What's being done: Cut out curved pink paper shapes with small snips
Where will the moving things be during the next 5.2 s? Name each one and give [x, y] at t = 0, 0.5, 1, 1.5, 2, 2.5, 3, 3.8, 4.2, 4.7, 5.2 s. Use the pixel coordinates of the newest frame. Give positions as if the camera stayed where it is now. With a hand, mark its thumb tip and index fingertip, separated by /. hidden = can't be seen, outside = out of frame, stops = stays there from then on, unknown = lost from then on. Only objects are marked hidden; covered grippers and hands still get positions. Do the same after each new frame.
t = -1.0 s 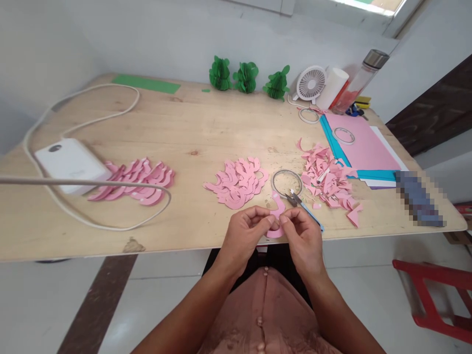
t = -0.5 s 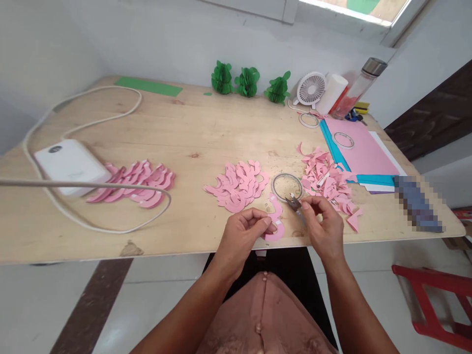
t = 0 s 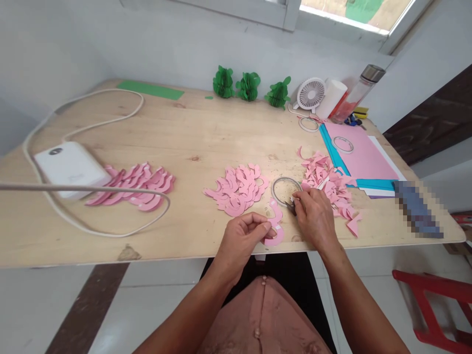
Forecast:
curved pink paper cutout: [276, 223] [275, 223] [275, 224] [271, 214] [277, 210] [278, 210] [279, 208] [285, 210] stops
left hand: [273, 223]/[273, 229] [273, 224]/[272, 229] [273, 223]/[271, 229] [269, 216]/[268, 220] [278, 228]/[278, 228] [278, 227]/[278, 230] stops
right hand: [298, 200]/[293, 199] [298, 200]/[295, 202] [304, 198]/[300, 199] [285, 238]/[281, 239] [284, 231]/[280, 232] stops

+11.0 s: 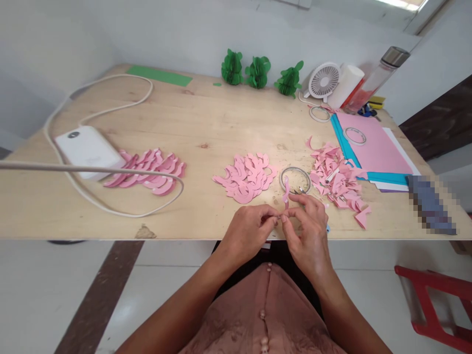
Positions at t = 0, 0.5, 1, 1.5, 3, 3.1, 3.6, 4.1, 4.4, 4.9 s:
left hand: [276, 220]/[284, 224] [274, 218]/[280, 226] [274, 219]/[283, 223] [273, 219]/[281, 223] [283, 215]/[283, 220] [283, 215]/[283, 218] [286, 214]/[283, 222] [283, 211]/[278, 202] [287, 206]/[283, 197] [292, 204]/[283, 188]
right hand: [286, 217]/[283, 218] [284, 217]/[282, 220] [284, 217]/[281, 218] [285, 215]/[281, 219] [288, 210]/[291, 196] [290, 209]/[294, 195] [293, 209]/[292, 198] [289, 213]/[283, 216] [289, 212]/[288, 221] [283, 215]/[285, 222]

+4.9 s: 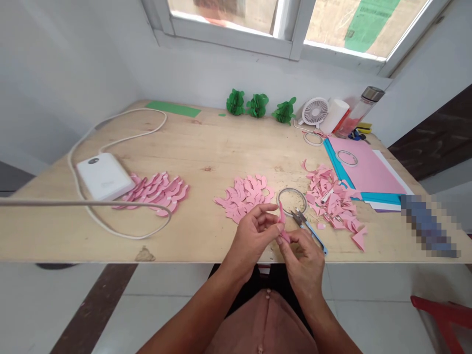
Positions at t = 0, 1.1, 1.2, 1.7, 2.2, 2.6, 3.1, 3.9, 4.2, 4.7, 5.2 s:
curved pink paper cutout: [282, 222] [275, 236] [274, 235] [274, 237] [274, 237] stops
left hand: [287, 225]/[278, 209] [289, 223]/[279, 218] [286, 222]/[278, 220] [283, 223]/[276, 225] [282, 223]/[275, 225] [282, 223]/[275, 225] [280, 222]/[274, 225] stops
right hand: [279, 237]/[282, 244] [283, 243]/[277, 259] [285, 244]/[276, 253] [304, 215]/[301, 211] [300, 212]/[296, 211] [301, 211]/[298, 213] [305, 211]/[303, 214] [283, 225]/[278, 219] [283, 226]/[278, 219] [283, 230]/[276, 221] [281, 239]/[275, 220]

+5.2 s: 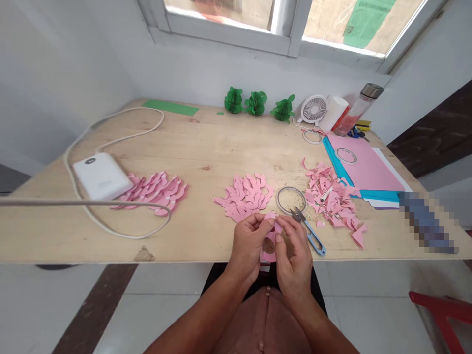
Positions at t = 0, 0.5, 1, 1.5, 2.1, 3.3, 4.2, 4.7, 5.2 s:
curved pink paper cutout: [271, 238] [272, 240] [278, 240] [274, 233] [274, 231] [298, 215] [285, 222] stops
small blue-handled snips: [307, 229] [307, 229] [307, 229] [304, 224] [312, 225] [336, 232] [325, 231] [325, 227] [323, 226]
thin white tape roll: [291, 201] [291, 201] [291, 201] [291, 201] [291, 201] [291, 200] [302, 216] [302, 218] [302, 220]
left hand: [279, 219]/[273, 225] [281, 222]/[277, 226] [285, 228]/[283, 223] [282, 229]/[280, 225] [283, 220]/[286, 223] [295, 214]/[294, 222] [296, 227]/[298, 230] [296, 230]/[297, 233] [297, 232]/[295, 235]
right hand: [281, 237]/[275, 219] [286, 230]/[283, 218] [287, 220]/[284, 226] [309, 220]/[305, 217] [307, 227]/[310, 224] [334, 221]/[334, 216] [324, 227]/[313, 220] [326, 227]/[312, 224] [321, 229]/[312, 224]

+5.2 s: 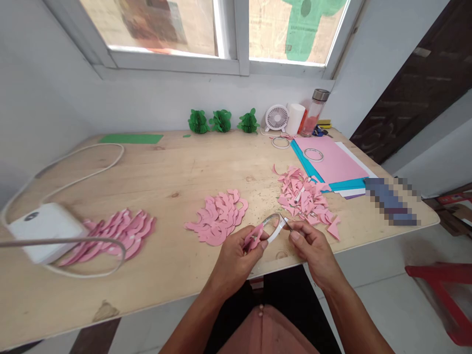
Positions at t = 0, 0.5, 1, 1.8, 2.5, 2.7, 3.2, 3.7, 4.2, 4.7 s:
small blue-handled snips: [291, 229] [290, 229] [289, 230] [289, 231] [290, 231] [288, 233] [291, 239] stops
left hand: [268, 241]/[267, 245] [271, 245]/[278, 227] stops

